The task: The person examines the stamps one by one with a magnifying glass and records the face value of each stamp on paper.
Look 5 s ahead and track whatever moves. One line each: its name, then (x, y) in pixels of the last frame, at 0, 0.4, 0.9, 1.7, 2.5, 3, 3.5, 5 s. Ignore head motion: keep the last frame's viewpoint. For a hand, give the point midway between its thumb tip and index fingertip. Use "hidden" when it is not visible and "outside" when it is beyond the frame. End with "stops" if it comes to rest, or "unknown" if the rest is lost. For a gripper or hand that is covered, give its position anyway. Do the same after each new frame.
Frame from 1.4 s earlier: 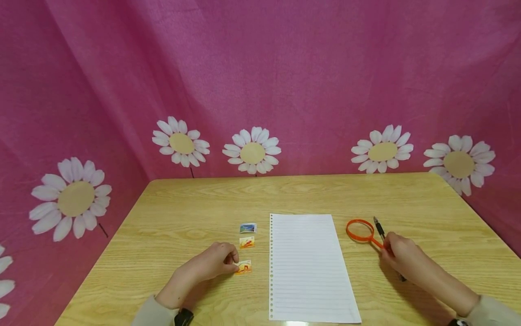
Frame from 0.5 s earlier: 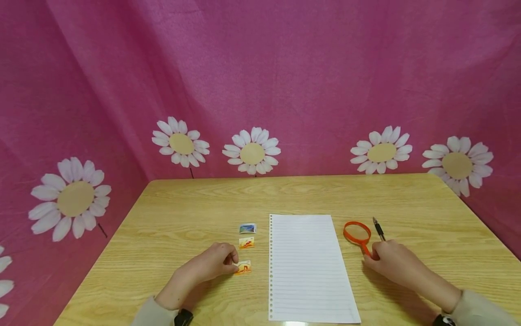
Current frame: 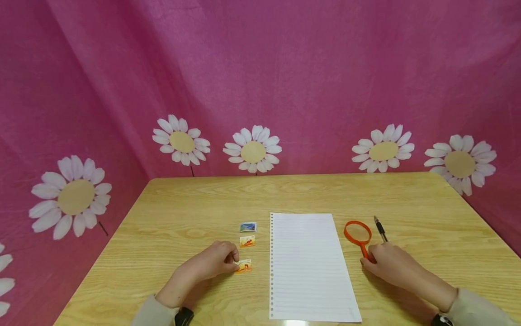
black and clear pen: (388, 247) (388, 247) (388, 247) (388, 247) (388, 247) (390, 249) (390, 248) (399, 245)
left hand: (242, 260) (243, 261) (247, 260) (257, 269) (270, 275) (277, 290) (278, 295) (277, 295)
right hand: (366, 260) (364, 258) (367, 245) (374, 233) (376, 226) (376, 224) stops

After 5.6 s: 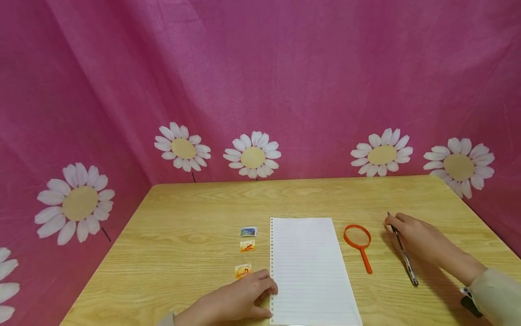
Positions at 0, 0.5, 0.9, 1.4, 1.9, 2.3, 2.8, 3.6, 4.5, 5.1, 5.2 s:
black and clear pen: (402, 249) (389, 248) (394, 230) (407, 208) (422, 217) (424, 223) (416, 232) (397, 240) (359, 242) (338, 242) (335, 241)
right hand: (388, 226) (385, 228) (382, 220) (383, 214) (388, 217) (388, 222) (380, 230) (365, 238) (332, 244) (314, 246) (312, 247)

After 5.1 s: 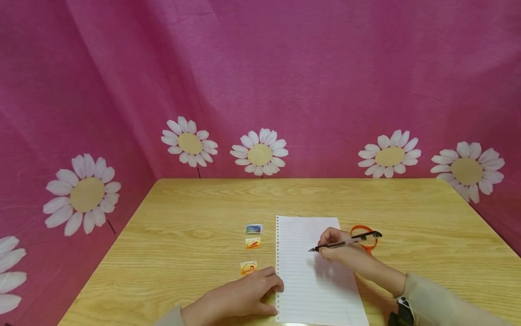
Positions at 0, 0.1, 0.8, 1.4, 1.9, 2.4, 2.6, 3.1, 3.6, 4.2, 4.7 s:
black and clear pen: (345, 242) (342, 241) (327, 239) stops
right hand: (321, 246) (319, 246) (307, 245) stops

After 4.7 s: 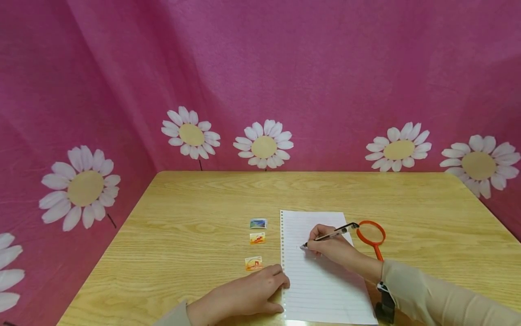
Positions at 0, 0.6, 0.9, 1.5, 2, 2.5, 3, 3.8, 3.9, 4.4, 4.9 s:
black and clear pen: (330, 235) (330, 235) (331, 234) (333, 234) (332, 235) (333, 235) (334, 235) (336, 234) (336, 234) (339, 235) (347, 235)
right hand: (309, 241) (310, 241) (311, 241) (311, 240) (311, 241) (312, 240) (311, 241) (314, 238) (314, 238) (316, 240) (322, 237)

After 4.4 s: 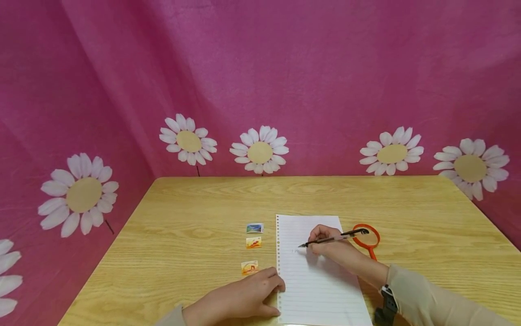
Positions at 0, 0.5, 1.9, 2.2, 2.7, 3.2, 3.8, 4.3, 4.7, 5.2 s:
black and clear pen: (334, 238) (341, 237) (385, 237) (394, 237) (410, 238) (425, 238) (442, 238) (441, 235) (442, 234) (438, 233)
right hand: (311, 243) (317, 240) (352, 233) (359, 233) (373, 232) (386, 231) (401, 228) (401, 222) stops

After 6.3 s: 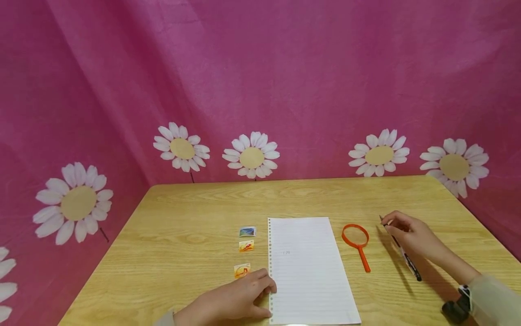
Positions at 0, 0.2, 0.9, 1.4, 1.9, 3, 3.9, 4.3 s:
black and clear pen: (401, 248) (397, 249) (391, 253) (391, 255) (389, 255) stops
left hand: (276, 298) (276, 299) (276, 298) (276, 299) (277, 300) (260, 254) (245, 239) (244, 240)
right hand: (381, 222) (377, 224) (373, 228) (374, 230) (375, 228) (371, 241) (366, 253) (363, 258)

